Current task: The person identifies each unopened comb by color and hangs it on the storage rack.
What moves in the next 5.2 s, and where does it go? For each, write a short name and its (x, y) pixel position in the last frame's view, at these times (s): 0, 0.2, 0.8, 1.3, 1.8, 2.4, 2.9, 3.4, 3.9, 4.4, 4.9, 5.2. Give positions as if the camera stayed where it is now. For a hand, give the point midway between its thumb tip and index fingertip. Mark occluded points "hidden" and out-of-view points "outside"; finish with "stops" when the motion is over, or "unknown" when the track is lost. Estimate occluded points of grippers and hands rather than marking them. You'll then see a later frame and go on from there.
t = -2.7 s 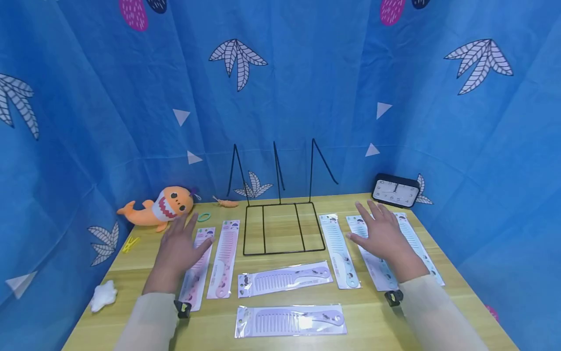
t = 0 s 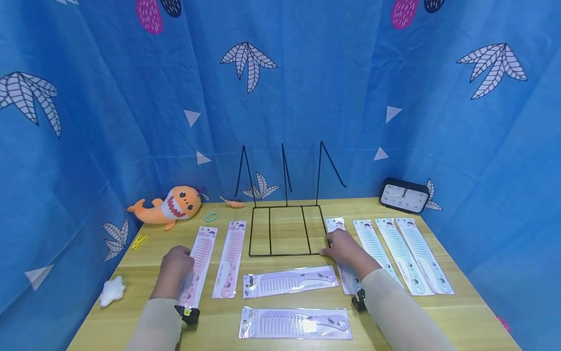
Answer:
packaged pink comb: (198, 266) (194, 265) (190, 247) (199, 226) (221, 229) (233, 234) (234, 232) (237, 218) (241, 198) (246, 188) (245, 183) (246, 182)
left hand: (191, 256) (189, 251) (183, 238) (194, 222) (216, 228) (227, 232) (228, 229) (231, 214) (237, 197) (239, 187) stops

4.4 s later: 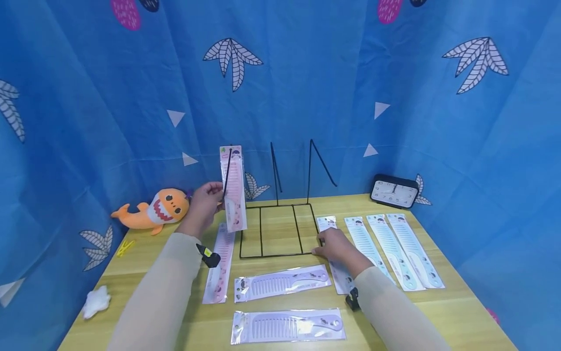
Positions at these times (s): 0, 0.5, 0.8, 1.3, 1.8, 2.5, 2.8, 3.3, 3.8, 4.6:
packaged pink comb: (222, 262) (222, 262) (222, 262) (222, 262) (222, 262) (218, 261) (216, 262) (214, 264) (206, 265) (177, 243)
left hand: (227, 188) (227, 189) (228, 187) (226, 190) (221, 232) (220, 255) (218, 253) (216, 253) (203, 253) (185, 231)

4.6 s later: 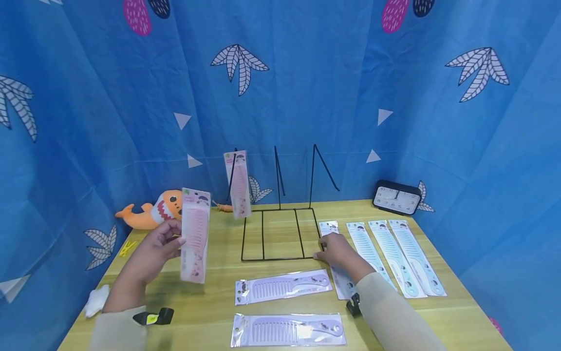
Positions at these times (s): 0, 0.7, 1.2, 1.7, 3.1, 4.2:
packaged pink comb: (195, 236) (209, 239) (210, 236) (208, 238) (237, 198) (238, 193)
left hand: (189, 232) (202, 233) (203, 231) (203, 230) (231, 199) (233, 196)

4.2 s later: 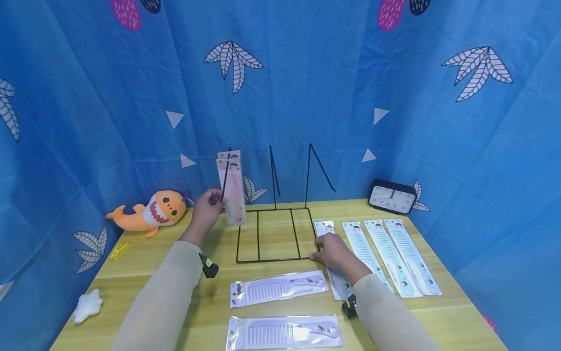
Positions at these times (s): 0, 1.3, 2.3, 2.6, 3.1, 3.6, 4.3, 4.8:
left hand: (227, 196) (243, 246) stops
right hand: (314, 248) (314, 248) (314, 247) (314, 247) (318, 237) (390, 240) (421, 259) (421, 262)

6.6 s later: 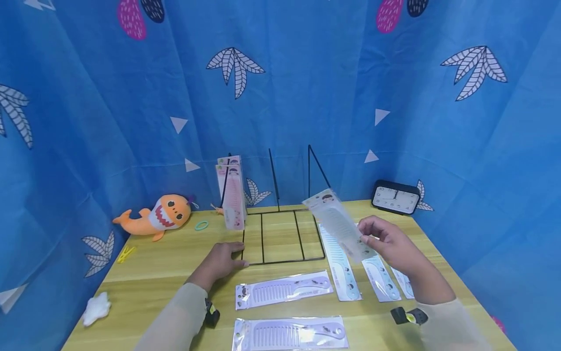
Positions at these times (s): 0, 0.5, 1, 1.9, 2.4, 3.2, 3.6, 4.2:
packaged mint green comb: (339, 226) (311, 225) (311, 224) (297, 220) (284, 200) (277, 191) stops
right hand: (360, 233) (332, 230) (331, 229) (313, 224) (298, 208) (288, 199) stops

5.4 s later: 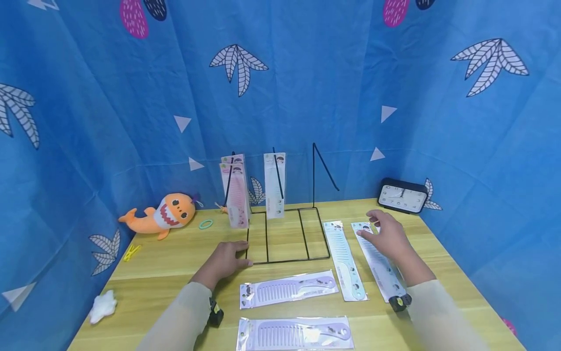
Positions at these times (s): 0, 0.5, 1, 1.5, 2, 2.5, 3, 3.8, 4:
packaged mint green comb: (403, 258) (403, 258) (402, 257) (401, 254) (407, 254) (410, 247) (410, 220) (349, 227) (331, 224)
right hand: (363, 222) (401, 246) (405, 257) (408, 255) (420, 250) (424, 245) (420, 228) (364, 232) (349, 229)

